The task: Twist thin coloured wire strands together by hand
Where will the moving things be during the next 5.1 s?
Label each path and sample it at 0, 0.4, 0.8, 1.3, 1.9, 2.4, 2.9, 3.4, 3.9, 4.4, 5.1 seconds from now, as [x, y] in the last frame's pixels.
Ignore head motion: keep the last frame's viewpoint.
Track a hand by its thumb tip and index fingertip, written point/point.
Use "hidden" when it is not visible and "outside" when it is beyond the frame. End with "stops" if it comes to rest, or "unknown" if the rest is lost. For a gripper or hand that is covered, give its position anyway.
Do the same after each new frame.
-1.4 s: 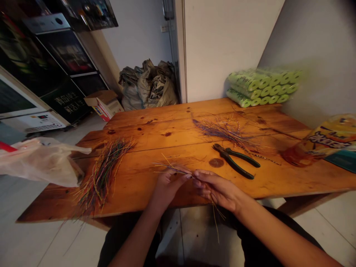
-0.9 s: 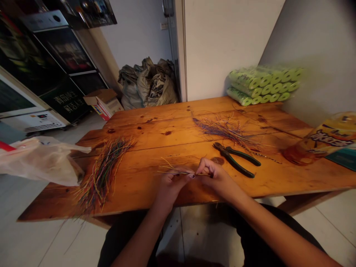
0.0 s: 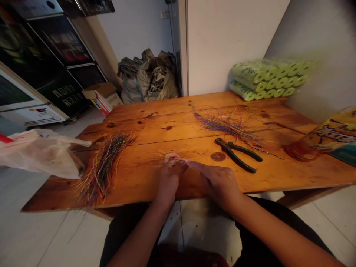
twisted bunch of coloured wire strands: [186, 162] [190, 163] [196, 165] [192, 162] [193, 163] [188, 162] [188, 152] [175, 154] [95, 134] hidden hidden
left hand: [188, 160]/[188, 162] [186, 161]/[188, 162] [192, 164]/[192, 166] [188, 162]/[189, 164] [189, 165]/[191, 165] [185, 162]/[186, 163] [181, 156]/[185, 152] [177, 154]/[180, 155] [107, 133]/[102, 135] [98, 151]/[94, 155] [183, 167]/[183, 169]
right hand: [202, 173]/[187, 162] [198, 160]/[191, 169] [207, 164]/[197, 159] [201, 163]/[196, 169] [203, 159]/[207, 176] [203, 169]/[192, 161] [203, 158]/[196, 162] [191, 163]/[188, 174] [194, 165]/[193, 175] [198, 165]/[196, 173] [226, 144]/[221, 146]

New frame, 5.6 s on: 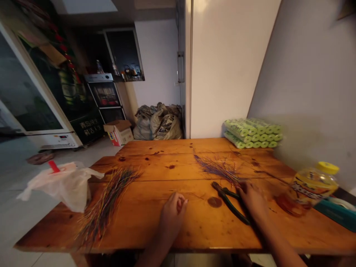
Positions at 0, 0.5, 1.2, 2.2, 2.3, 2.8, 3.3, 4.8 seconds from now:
bunch of yellow wire strands: hidden hidden [224, 173] [173, 181] [172, 181] [172, 183] [165, 184] [169, 183]
left hand: [183, 198]/[183, 202] [186, 199]/[186, 203] [192, 197]/[195, 198] [173, 181]/[175, 179] [171, 181]/[173, 180] [173, 182]/[178, 184] [166, 179]/[170, 179] [174, 181]/[177, 183]
right hand: [237, 184]/[239, 184] [237, 183]/[236, 185] [226, 177]/[224, 177] [183, 189]/[184, 194] [181, 191]/[182, 195] [179, 192]/[179, 196] [220, 172]/[217, 169] unknown

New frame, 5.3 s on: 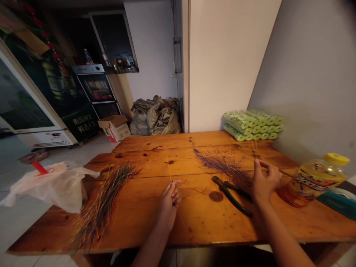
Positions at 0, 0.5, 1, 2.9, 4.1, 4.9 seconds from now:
bunch of yellow wire strands: [172, 183] [174, 182] [180, 186] [181, 188] [181, 183] [170, 181]
left hand: [177, 181]/[180, 182] [178, 180]/[182, 180] [180, 183]/[185, 178] [187, 189]/[185, 190] [184, 187]/[184, 186] [172, 184]/[171, 179]
right hand: [257, 161]/[255, 162] [196, 187]/[195, 190] [187, 191]/[185, 193] [238, 177]/[237, 179] [228, 168]/[228, 171] [230, 170]/[231, 173]

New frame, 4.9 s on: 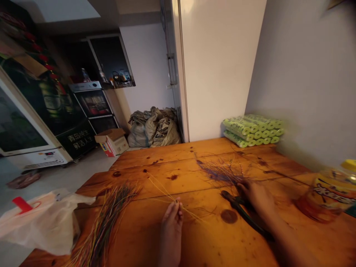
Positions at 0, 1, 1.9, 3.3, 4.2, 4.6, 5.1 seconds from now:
bunch of yellow wire strands: [176, 202] [180, 203] [191, 211] [215, 235] [215, 236] [209, 225] [209, 228]
left hand: [179, 206]/[177, 200] [183, 204]/[182, 201] [192, 210]/[193, 205] [218, 236]/[221, 241] [221, 234]/[222, 238] [210, 225]/[212, 226] [209, 224]/[212, 224]

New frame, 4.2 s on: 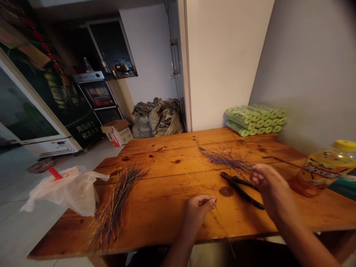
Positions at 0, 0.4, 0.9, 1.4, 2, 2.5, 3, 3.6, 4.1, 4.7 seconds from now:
bunch of yellow wire strands: [212, 202] [208, 193] [208, 195] [181, 185] [180, 181] [172, 182] [167, 184] [173, 189] [190, 195] [200, 201]
left hand: [217, 200]/[218, 204] [209, 193]/[211, 195] [208, 192]/[210, 193] [182, 180]/[179, 182] [183, 182]/[183, 180] [174, 182]/[174, 180] [168, 184]/[167, 182] [175, 188]/[175, 187] [191, 194]/[190, 195] [201, 198]/[200, 200]
right hand: [256, 168]/[254, 169] [211, 190]/[211, 198] [210, 194]/[213, 204] [216, 185]/[215, 186] [198, 212]/[191, 199] [210, 243]/[201, 225] [215, 247]/[204, 238] [213, 232]/[208, 230] [209, 209]/[209, 208] [209, 213]/[209, 213]

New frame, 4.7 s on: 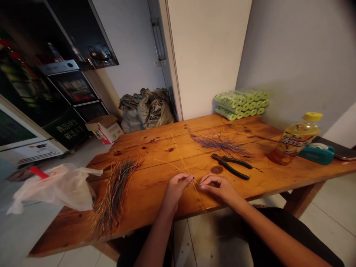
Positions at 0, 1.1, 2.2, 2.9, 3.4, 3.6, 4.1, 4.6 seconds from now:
bunch of yellow wire strands: [192, 179] [198, 184] [200, 185] [203, 185] [202, 185] [202, 186] [203, 191] [202, 191]
left hand: [194, 177]/[193, 179] [199, 186]/[201, 186] [202, 186]/[205, 187] [205, 189]/[206, 191] [204, 188]/[206, 191] [205, 191]/[206, 192] [203, 195]/[203, 188] [203, 190]/[200, 189]
right hand: [201, 188]/[201, 188] [206, 187]/[207, 188] [205, 179]/[205, 180] [204, 182]/[201, 184] [202, 182]/[201, 185] [203, 182]/[201, 187] [202, 190]/[204, 199] [201, 190]/[201, 197]

